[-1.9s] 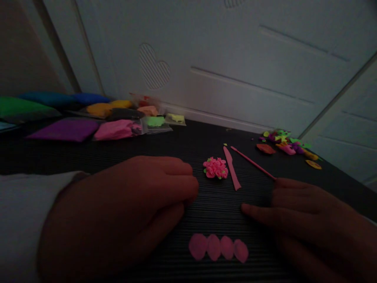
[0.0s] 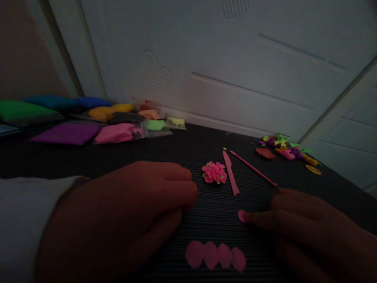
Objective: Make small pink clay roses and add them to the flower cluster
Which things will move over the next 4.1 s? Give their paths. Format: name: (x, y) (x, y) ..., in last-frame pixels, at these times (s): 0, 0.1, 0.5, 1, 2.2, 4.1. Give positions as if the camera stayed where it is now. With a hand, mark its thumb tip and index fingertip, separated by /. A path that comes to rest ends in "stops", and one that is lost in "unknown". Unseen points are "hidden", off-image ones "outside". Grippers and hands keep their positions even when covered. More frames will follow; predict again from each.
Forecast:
right hand: (281, 228)/(248, 230) (283, 225)/(250, 227) (286, 223)/(250, 226) (266, 221)/(237, 212) (284, 224)/(242, 225) unknown

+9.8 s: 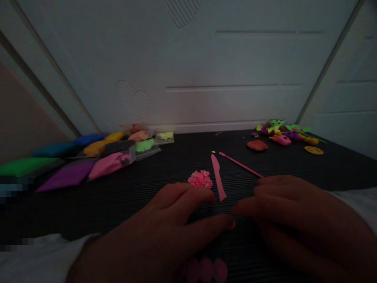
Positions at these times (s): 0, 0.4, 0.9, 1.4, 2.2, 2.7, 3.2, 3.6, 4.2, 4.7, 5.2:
left hand: (188, 253)/(234, 223) (188, 259)/(236, 220) (207, 262)/(229, 228) (194, 263)/(229, 222) (202, 261)/(237, 224) (208, 249)/(229, 213) (202, 264)/(239, 229) (204, 256)/(241, 226) (209, 267)/(238, 230) (196, 202)/(207, 193) (206, 195)/(217, 205)
right hand: (271, 216)/(236, 228) (270, 216)/(239, 232) (268, 219)/(232, 232) (270, 223)/(233, 239) (265, 213)/(241, 226) (266, 212)/(240, 230) (264, 210)/(242, 224) (264, 210)/(244, 224) (258, 210)/(236, 211) (254, 204)/(226, 203) (254, 216)/(211, 228)

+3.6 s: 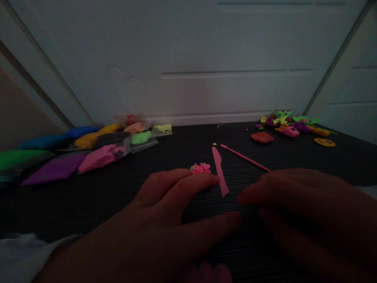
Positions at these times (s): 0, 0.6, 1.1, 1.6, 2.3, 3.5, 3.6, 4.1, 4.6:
left hand: (204, 256)/(246, 224) (209, 269)/(243, 229) (194, 198)/(208, 188) (206, 190)/(220, 202) (200, 199)/(216, 220) (172, 192)/(184, 211) (173, 193)/(186, 212) (175, 196)/(185, 215) (178, 201)/(189, 216)
right hand: (274, 207)/(252, 224) (267, 207)/(242, 209) (261, 200)/(231, 199) (262, 214)/(213, 229) (261, 222)/(217, 240) (244, 206)/(225, 232) (248, 206)/(231, 233) (245, 210)/(229, 232) (232, 212)/(228, 228)

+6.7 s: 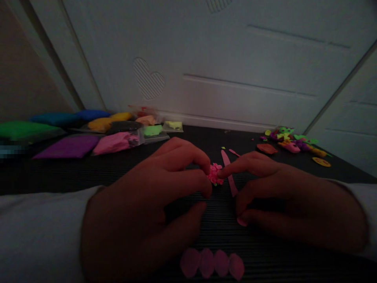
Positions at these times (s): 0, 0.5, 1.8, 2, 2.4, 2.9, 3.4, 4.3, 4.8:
small pink clay petal: (243, 221) (237, 198) (231, 201) (233, 199) (234, 202) (237, 198) (237, 199) (231, 201) (245, 247)
left hand: (196, 196)/(208, 208) (231, 221)/(229, 199) (221, 203)/(230, 207) (222, 203)/(231, 214) (225, 206)/(232, 217) (231, 199)/(231, 213) (234, 201)/(235, 214) (224, 202)/(228, 216) (231, 220)/(235, 226)
right hand: (241, 211)/(239, 225) (242, 188)/(235, 202) (239, 194)/(238, 209) (243, 194)/(240, 208) (240, 196)/(238, 215) (236, 194)/(233, 201) (236, 199)/(235, 210) (235, 189)/(233, 202) (244, 239)/(256, 258)

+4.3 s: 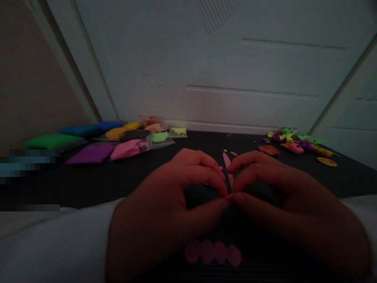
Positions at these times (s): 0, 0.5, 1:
small pink clay petal: (229, 197) (243, 239) (238, 219)
left hand: (222, 198)/(225, 210) (229, 214)/(231, 219) (237, 221)/(232, 230)
right hand: (232, 186)/(230, 197) (242, 232)/(252, 248) (238, 235)/(238, 216)

